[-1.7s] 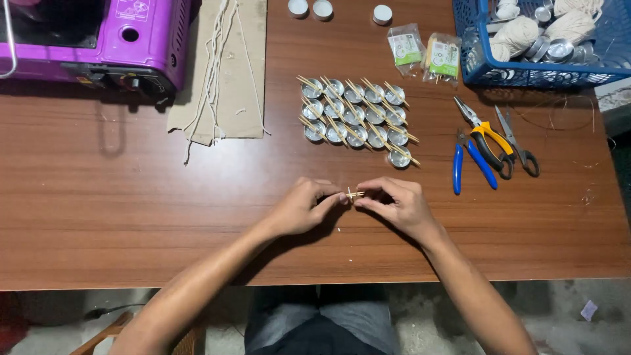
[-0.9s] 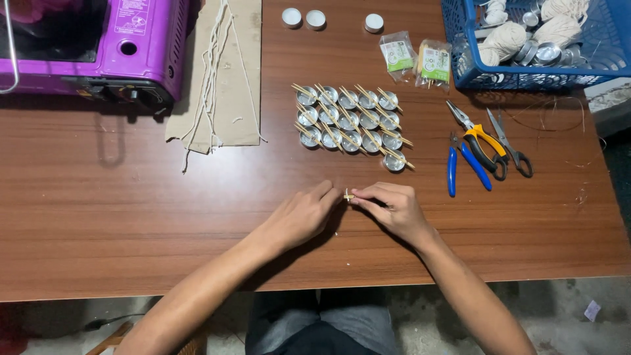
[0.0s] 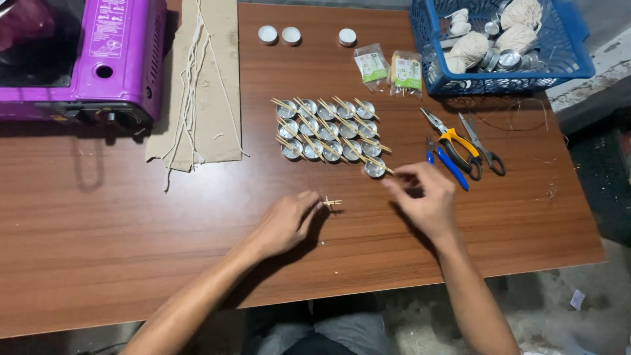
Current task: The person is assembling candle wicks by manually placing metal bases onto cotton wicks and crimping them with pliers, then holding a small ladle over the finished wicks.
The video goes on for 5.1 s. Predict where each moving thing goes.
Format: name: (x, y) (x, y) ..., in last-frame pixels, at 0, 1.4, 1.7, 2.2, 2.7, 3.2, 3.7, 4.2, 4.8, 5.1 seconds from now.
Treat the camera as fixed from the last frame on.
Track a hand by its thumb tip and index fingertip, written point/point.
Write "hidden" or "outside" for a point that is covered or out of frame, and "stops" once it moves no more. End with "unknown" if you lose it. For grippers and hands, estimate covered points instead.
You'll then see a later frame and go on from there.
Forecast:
yellow and black needle-nose pliers: (450, 136) (407, 166) (386, 184) (373, 193) (372, 195) (371, 197) (371, 197) (373, 195) stops
toothpick pair with cotton wick: (328, 202) (321, 192) stops
left hand: (319, 207)/(315, 215) (315, 194)/(309, 206) (310, 191)/(303, 207) (311, 192)/(303, 209) (313, 195)/(305, 210) stops
right hand: (385, 182)/(394, 173) (407, 182)/(411, 190) (378, 200)/(396, 194) (367, 207)/(385, 202) (366, 208)/(386, 207) stops

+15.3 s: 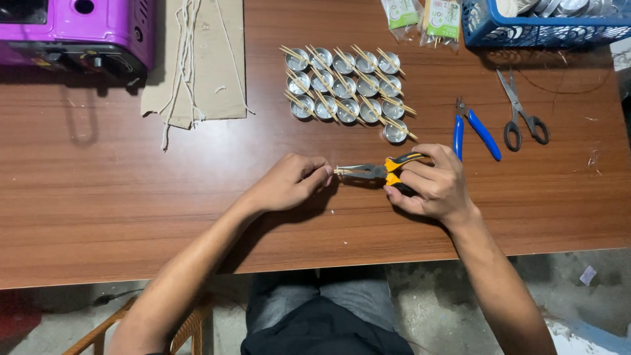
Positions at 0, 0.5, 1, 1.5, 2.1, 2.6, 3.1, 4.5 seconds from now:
yellow and black needle-nose pliers: (390, 173) (390, 174) (404, 167) (399, 184) (392, 180) stops
right hand: (388, 184)/(410, 185) (388, 186)/(409, 188) (398, 180)/(421, 179) (398, 194)/(416, 198) (343, 169)/(342, 160) (343, 174)/(342, 169) (338, 173)/(338, 168) (348, 173)/(344, 166)

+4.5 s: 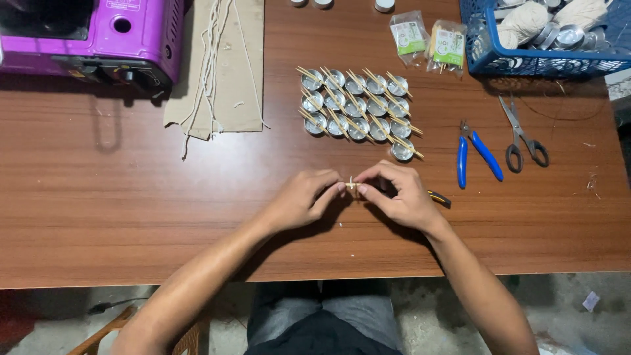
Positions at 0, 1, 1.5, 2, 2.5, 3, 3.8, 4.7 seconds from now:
yellow and black needle-nose pliers: (404, 193) (404, 193) (404, 199) (440, 196) (446, 184) (465, 201) (413, 198) (402, 201)
left hand: (344, 183)/(336, 196) (337, 178)/(336, 190) (333, 175)/(334, 193) (332, 175)/(335, 193) (334, 177)/(337, 193) (337, 176)/(337, 194) (337, 182)/(335, 200) (343, 192)/(329, 207)
right hand: (359, 186)/(355, 179) (384, 186)/(392, 167) (401, 212)/(417, 205) (434, 205)/(435, 209) (442, 205)/(457, 228) (463, 225)/(458, 215) (398, 212)/(421, 208) (391, 210)/(410, 212)

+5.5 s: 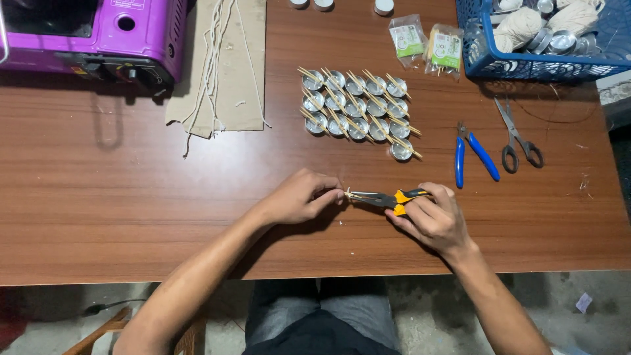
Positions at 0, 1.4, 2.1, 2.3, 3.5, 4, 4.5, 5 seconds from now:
yellow and black needle-nose pliers: (400, 203) (400, 203) (400, 201) (402, 199) (423, 185) (383, 194) (375, 196) (370, 197)
toothpick pair with cotton wick: (349, 194) (351, 195) (350, 194) (351, 193) (344, 171) (344, 163) (346, 167) (348, 169)
left hand: (343, 192)/(335, 205) (343, 194)/(341, 203) (343, 194)/(343, 206) (343, 192)/(343, 202) (335, 171)/(342, 185) (335, 171)/(346, 180) (336, 174)/(347, 185) (338, 175)/(348, 184)
right hand: (391, 212)/(409, 214) (392, 212)/(410, 215) (389, 206)/(408, 208) (390, 207)/(408, 208) (405, 196)/(417, 207) (383, 205)/(364, 204) (376, 204)/(357, 215) (372, 204)/(373, 224)

